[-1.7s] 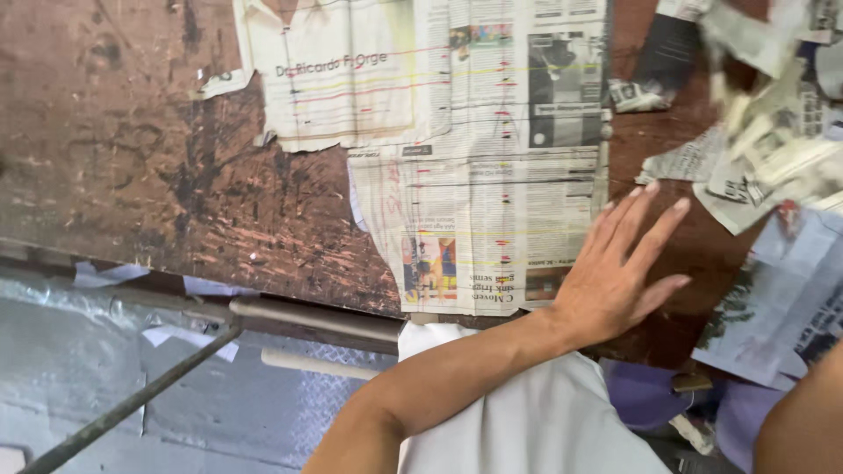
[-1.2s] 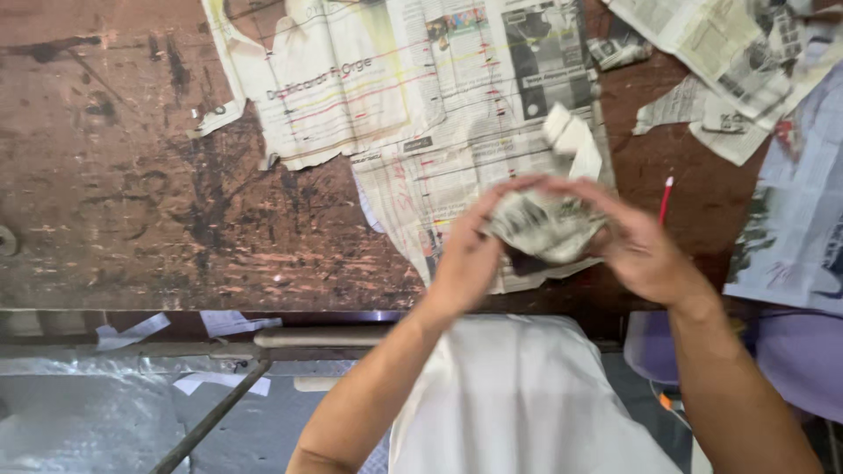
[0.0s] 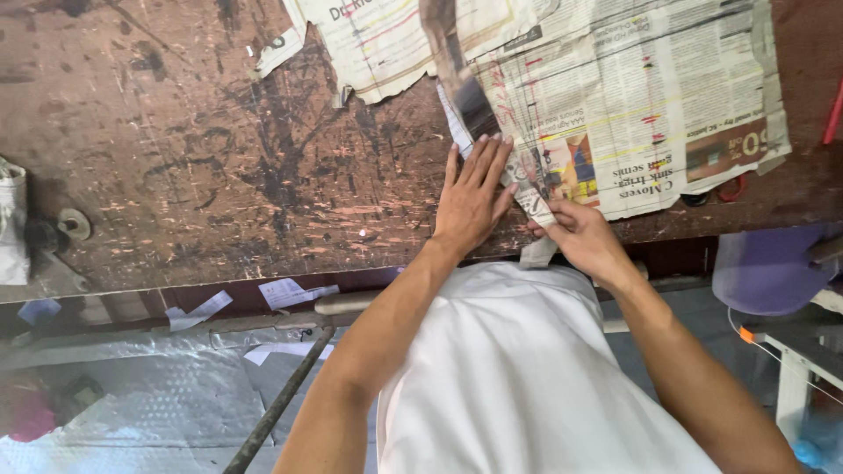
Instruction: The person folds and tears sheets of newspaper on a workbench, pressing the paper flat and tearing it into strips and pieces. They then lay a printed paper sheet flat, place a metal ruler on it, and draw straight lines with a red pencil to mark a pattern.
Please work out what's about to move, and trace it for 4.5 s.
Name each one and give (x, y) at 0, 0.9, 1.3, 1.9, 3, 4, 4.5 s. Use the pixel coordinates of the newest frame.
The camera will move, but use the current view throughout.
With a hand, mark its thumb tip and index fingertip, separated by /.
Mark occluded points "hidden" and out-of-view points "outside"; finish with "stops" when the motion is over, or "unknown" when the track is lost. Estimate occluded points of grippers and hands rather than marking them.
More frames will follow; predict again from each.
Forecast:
marked newspaper pattern sheets: (619, 112) (623, 118) (613, 112) (613, 112) (609, 109) (601, 93) (610, 80)
left hand: (515, 188)/(506, 142) (502, 164)/(479, 101) (477, 138)/(456, 71) (466, 120)/(451, 56) (498, 202)/(507, 179) (511, 212)/(516, 187) (513, 210)/(517, 186)
right hand: (543, 224)/(533, 213) (556, 226)/(554, 215) (529, 205)/(543, 205) (516, 205)/(543, 207) (516, 204)/(538, 203) (580, 188)/(600, 195) (674, 179)/(668, 175)

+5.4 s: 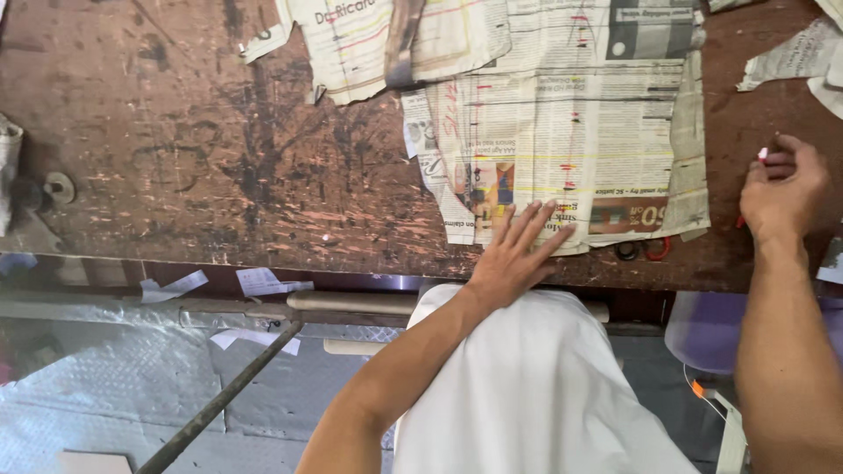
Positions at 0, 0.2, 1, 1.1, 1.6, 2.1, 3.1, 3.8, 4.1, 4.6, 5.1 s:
marked newspaper pattern sheets: (566, 132) (565, 134) (619, 53) (599, 94) (577, 135) (577, 135) (593, 123) (591, 124) (596, 120) (592, 121) (591, 107)
red pencil: (753, 184) (764, 193) hidden hidden hidden (596, 294) (459, 194) (531, 199) (538, 201) (543, 202) (508, 268)
black tape measure: hidden hidden (595, 171) (591, 180) (614, 299) (548, 291) (409, 286) (434, 274) (441, 275) (453, 276) (467, 278)
left hand: (549, 269)/(570, 226) (554, 245)/(600, 210) (584, 106)/(621, 61) (586, 162)/(625, 117) (592, 341)/(622, 272) (565, 313)/(580, 256) (421, 269)/(402, 246) (444, 263)/(447, 230) (456, 264)/(468, 221) (459, 265)/(470, 219) (485, 273)/(452, 223)
right hand: (759, 162)/(778, 136) (775, 180)/(785, 153) (614, 210)/(633, 181) (579, 204)/(606, 165) (591, 307)/(612, 287) (561, 291)/(562, 290) (451, 201)/(452, 193) (469, 207)/(462, 181) (470, 206)/(468, 172) (468, 205)/(474, 161) (485, 270)/(475, 260)

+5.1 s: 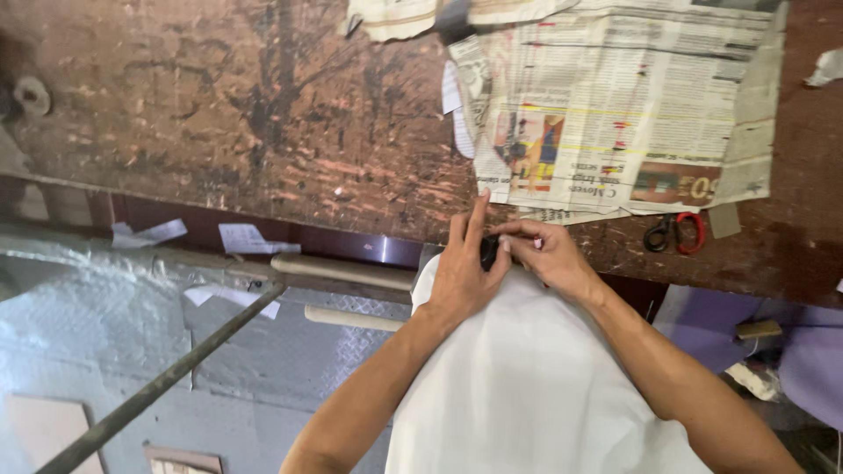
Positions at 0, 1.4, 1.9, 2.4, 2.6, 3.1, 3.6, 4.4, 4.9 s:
red pencil: (539, 244) (632, 196) (549, 175) (362, 166) (324, 165) (250, 102) (137, 70) (185, 82) (200, 84)
black tape measure: (489, 250) (465, 179) (396, 204) (267, 157) (216, 150) (135, 114) (10, 69) (55, 73) (40, 75)
left hand: (509, 247)/(485, 188) (476, 184)/(472, 171) (430, 184)/(407, 157) (322, 151)/(332, 145) (278, 142)/(289, 138) (159, 153)/(169, 142) outside outside outside
right hand: (505, 245)/(494, 235) (597, 195)/(605, 173) (514, 178)/(510, 160) (331, 169)/(342, 153) (293, 167)/(305, 145) (228, 125)/(224, 72) (122, 77)/(113, 28) (165, 82)/(178, 55) (181, 82)/(190, 58)

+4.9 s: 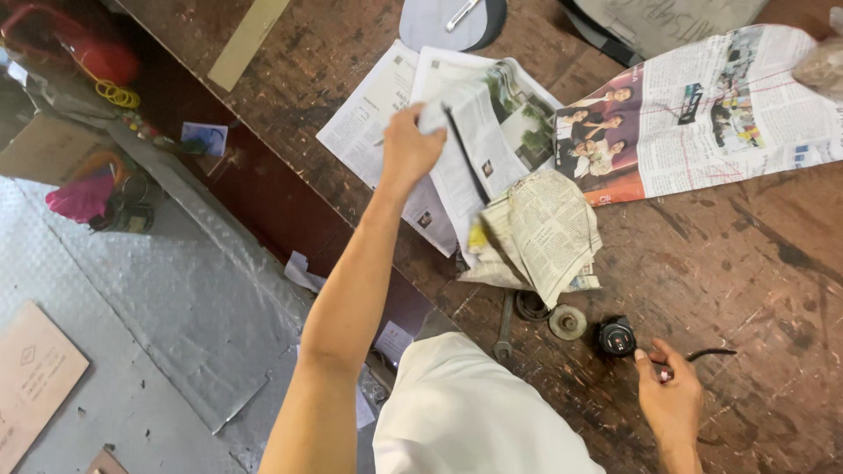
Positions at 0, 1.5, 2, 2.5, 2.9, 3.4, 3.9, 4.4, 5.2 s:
red pencil: (664, 375) outside outside outside outside outside outside outside outside
purple Samsung advert sheet: (454, 151) outside outside (818, 449) outside outside outside outside outside
white newspaper page with green photo: (494, 125) (468, 136) stops
left hand: (442, 131)/(423, 109) (688, 228)/(680, 230) (644, 249)/(641, 252) (624, 328)/(609, 298) (629, 444)/(612, 430) (582, 436)/(576, 429) (584, 430)/(566, 425) (574, 408)/(566, 404) (594, 339)/(593, 312)
right hand: (640, 355)/(657, 341) outside outside outside outside outside outside outside outside

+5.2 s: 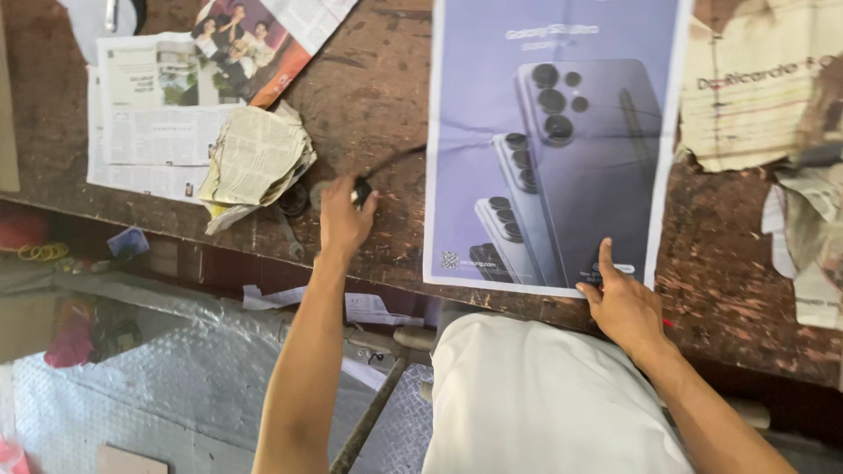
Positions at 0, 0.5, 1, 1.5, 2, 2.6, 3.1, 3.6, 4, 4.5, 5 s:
red pencil: (665, 323) (574, 316) (573, 315) (638, 274) (631, 266) (627, 264) (637, 276) (645, 281) (548, 305) (544, 302) (542, 295)
black tape measure: (358, 192) (519, 301) (518, 330) (419, 302) (409, 271) stops
purple Samsung advert sheet: (553, 138) (545, 186) stops
left hand: (373, 197)/(362, 175) (488, 273)/(492, 261) (539, 346)/(524, 317) (436, 303)/(432, 273) (421, 265)/(417, 259) stops
right hand: (581, 289)/(607, 244) (538, 315)/(537, 288) (533, 324)/(533, 315) (600, 276)/(597, 266) (606, 266)/(608, 261) (614, 271)/(606, 241) (633, 264)/(647, 235) (618, 272)/(618, 257) (532, 299)/(524, 275) (526, 298)/(518, 273) (531, 295)/(527, 271)

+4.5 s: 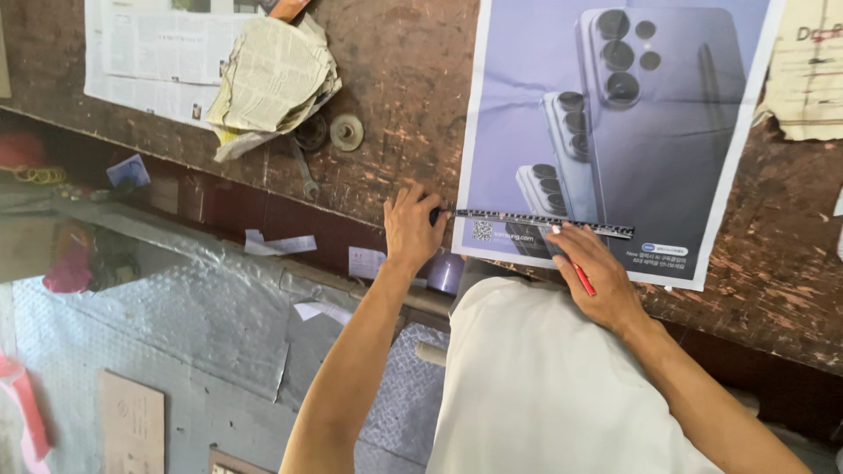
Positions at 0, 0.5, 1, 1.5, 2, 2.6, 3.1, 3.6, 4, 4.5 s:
red pencil: (577, 267) (575, 260) (570, 260) (567, 257) (566, 255) (616, 279) (660, 275) (664, 272) stops
right hand: (557, 262)/(551, 234) (563, 259)/(560, 233) (555, 260)/(550, 237) (553, 256)/(548, 233) (553, 255)/(547, 237) (603, 273)/(594, 253) (647, 271)/(644, 250) (649, 268)/(643, 249) stops

